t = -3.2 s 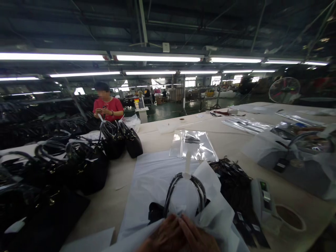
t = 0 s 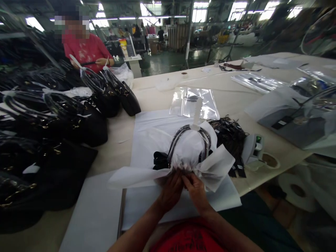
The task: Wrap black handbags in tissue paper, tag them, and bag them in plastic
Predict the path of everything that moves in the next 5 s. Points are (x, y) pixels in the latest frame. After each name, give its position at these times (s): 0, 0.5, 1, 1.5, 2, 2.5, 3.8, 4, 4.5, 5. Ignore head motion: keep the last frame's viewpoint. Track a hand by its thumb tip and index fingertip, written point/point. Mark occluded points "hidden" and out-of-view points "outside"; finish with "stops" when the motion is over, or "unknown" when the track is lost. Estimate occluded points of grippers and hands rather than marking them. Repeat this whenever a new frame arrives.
black handbag: (183, 162) (184, 162) (182, 162) (181, 164) (179, 166) (174, 153) (176, 147) stops
white tissue paper sheet: (194, 165) (195, 164) (197, 161) (195, 166) (194, 167) (186, 152) (184, 139) stops
black hang tag: hidden hidden hidden hidden hidden hidden (242, 152) (232, 159) (212, 170) (200, 168)
left hand: (178, 186)/(185, 177) (177, 186)/(184, 177) (183, 181)/(187, 173) (179, 185)/(186, 175) (203, 131)/(195, 127) (191, 113)/(182, 117) (230, 154)/(234, 153) (225, 157)/(230, 157) (210, 162)/(211, 164) (204, 160)/(204, 160)
right hand: (182, 176)/(183, 181) (182, 170)/(185, 181) (185, 171)/(182, 176) (189, 180)/(189, 187) (187, 194)/(184, 195) (213, 171)/(209, 170) (250, 147)/(247, 150) (235, 153)/(233, 157) (223, 157)/(216, 160) (212, 167)/(207, 150)

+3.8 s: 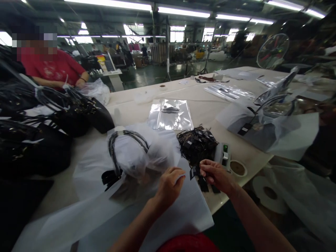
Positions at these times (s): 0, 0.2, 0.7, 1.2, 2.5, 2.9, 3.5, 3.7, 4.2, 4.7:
black hang tag: (195, 172) (184, 182) (162, 199) (147, 199) (134, 192) (137, 190) (136, 192) stops
left hand: (182, 175)/(187, 174) (179, 179)/(183, 178) (164, 187)/(166, 189) (152, 188)/(152, 189) (112, 183)/(119, 176) (121, 173)/(127, 170) (119, 179)/(125, 174) (120, 179)/(126, 172) (123, 177)/(128, 171) (120, 176)/(122, 176)
right hand: (200, 166)/(201, 168) (184, 176)/(186, 178) (167, 184)/(165, 187) (159, 196)/(157, 176) (123, 179)/(119, 177) (123, 181)/(118, 179) (121, 180)/(120, 180) (120, 180)/(120, 180) (121, 180)/(121, 179) (119, 178)/(124, 175)

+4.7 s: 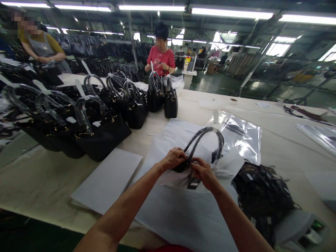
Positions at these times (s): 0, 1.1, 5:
left hand: (185, 160)/(186, 161) (180, 171)/(182, 175) unknown
right hand: (191, 163)/(191, 163) (190, 171)/(187, 170) unknown

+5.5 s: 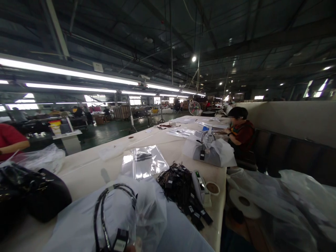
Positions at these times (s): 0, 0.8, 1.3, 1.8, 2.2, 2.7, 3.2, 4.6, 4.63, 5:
black handbag: (120, 231) (120, 231) (120, 231) (120, 231) (120, 231) (120, 231) (120, 231) outside outside outside
white tissue paper sheet: (144, 213) (144, 213) (144, 213) (143, 222) (143, 222) (144, 219) (144, 220) (142, 226) (142, 225) (140, 224)

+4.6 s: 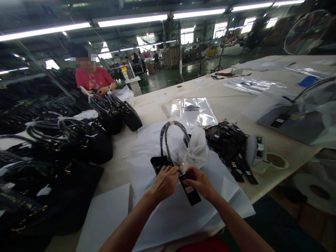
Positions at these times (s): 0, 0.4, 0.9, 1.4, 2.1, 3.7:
black handbag: (172, 165) (172, 164) (172, 161) (172, 161) (171, 164) outside
white tissue paper sheet: (186, 155) (187, 154) (187, 152) (187, 152) (187, 156) outside
black hang tag: (191, 190) (192, 187) (193, 173) (201, 181) (186, 195) (276, 122)
left hand: (175, 177)/(179, 176) (174, 167)/(174, 172) (172, 164)/(171, 169) (171, 161)/(170, 166) (168, 157)/(171, 154) outside
right hand: (183, 182)/(187, 175) (184, 178)/(187, 171) (185, 164)/(187, 161) (191, 172)/(194, 168) (181, 188)/(181, 183) (280, 138)/(275, 131)

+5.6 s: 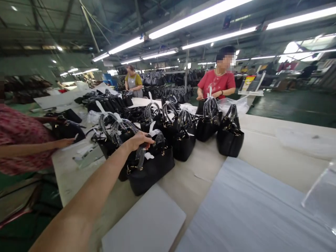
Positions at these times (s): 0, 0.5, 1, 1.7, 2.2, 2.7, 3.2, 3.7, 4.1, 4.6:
black handbag: (151, 168) (199, 221) outside outside outside stops
white tissue paper sheet: (252, 213) (252, 213) (252, 213) (252, 213) (252, 213) (252, 213) outside outside outside outside

